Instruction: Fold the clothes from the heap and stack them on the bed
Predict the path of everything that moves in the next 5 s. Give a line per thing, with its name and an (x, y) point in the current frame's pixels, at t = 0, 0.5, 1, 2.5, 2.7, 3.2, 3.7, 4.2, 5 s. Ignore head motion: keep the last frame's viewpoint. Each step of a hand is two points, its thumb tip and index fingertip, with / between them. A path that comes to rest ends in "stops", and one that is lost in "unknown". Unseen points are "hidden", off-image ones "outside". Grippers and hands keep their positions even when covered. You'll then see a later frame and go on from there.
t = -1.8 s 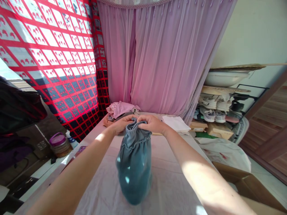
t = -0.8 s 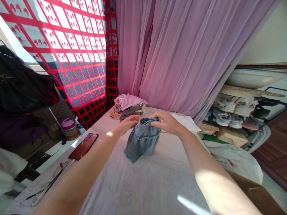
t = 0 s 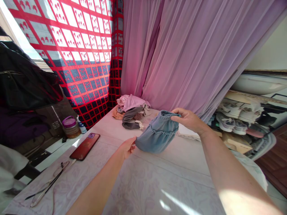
blue-gray ruffled shorts: (158, 133) (145, 138) (141, 140) (145, 151) stops
left hand: (137, 136)/(137, 140) (133, 127)/(129, 129) (126, 132)/(124, 133) (122, 149)/(122, 154) (126, 149)/(124, 148) (127, 154)/(132, 157) (127, 155)/(125, 155) (125, 152)/(121, 156) (123, 155)/(124, 152)
right hand: (169, 117)/(169, 117) (163, 125)/(162, 128) (153, 142)/(154, 136) (174, 174)/(163, 168) (169, 151)/(166, 149) (160, 140)/(158, 134) (150, 133)/(149, 133) (150, 133)/(149, 132) (153, 132)/(151, 131)

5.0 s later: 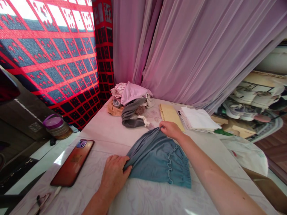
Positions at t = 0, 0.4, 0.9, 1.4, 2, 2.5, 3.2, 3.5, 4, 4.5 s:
blue-gray ruffled shorts: (157, 158) (156, 157) (146, 156) (150, 155) (150, 153) (151, 151) (156, 155) (155, 153) (156, 157) (156, 157)
left hand: (128, 165)/(130, 161) (124, 162)/(124, 163) (120, 158)/(121, 152) (140, 174)/(144, 161) (141, 176)/(145, 162) (139, 173)/(144, 162) (154, 176)/(159, 173) (154, 179)/(158, 177) (151, 183)/(151, 178) (157, 176)/(157, 172)
right hand: (162, 129)/(159, 129) (157, 123)/(154, 122) (151, 123)/(150, 119) (143, 149)/(139, 139) (153, 141)/(151, 133) (177, 154)/(179, 148) (185, 163)/(181, 156) (166, 182)/(162, 178) (186, 172)/(180, 167) (183, 167)/(180, 166)

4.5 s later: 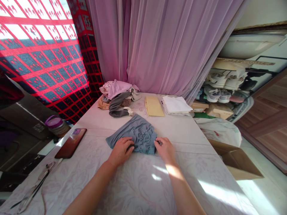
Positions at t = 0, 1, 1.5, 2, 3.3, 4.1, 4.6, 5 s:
left hand: (133, 147)/(135, 145) (137, 148)/(142, 142) (136, 146)/(141, 140) (133, 144)/(135, 136) (111, 139)/(110, 136) (108, 142)/(108, 142) (118, 137)/(120, 130) (147, 144)/(148, 144)
right hand: (155, 140)/(155, 141) (152, 140)/(156, 130) (147, 144)/(147, 135) (152, 148)/(153, 135) (135, 150)/(133, 150) (136, 152)/(134, 153) (156, 141)/(154, 142) (158, 141)/(156, 143)

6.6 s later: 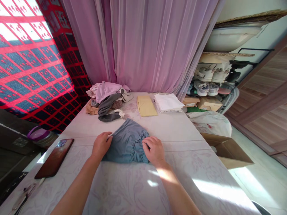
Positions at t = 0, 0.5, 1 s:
left hand: (112, 136)/(113, 135) (100, 150)/(98, 152) (99, 149)/(97, 152)
right hand: (145, 142)/(142, 143) (144, 146)/(141, 144) (121, 162)/(120, 164)

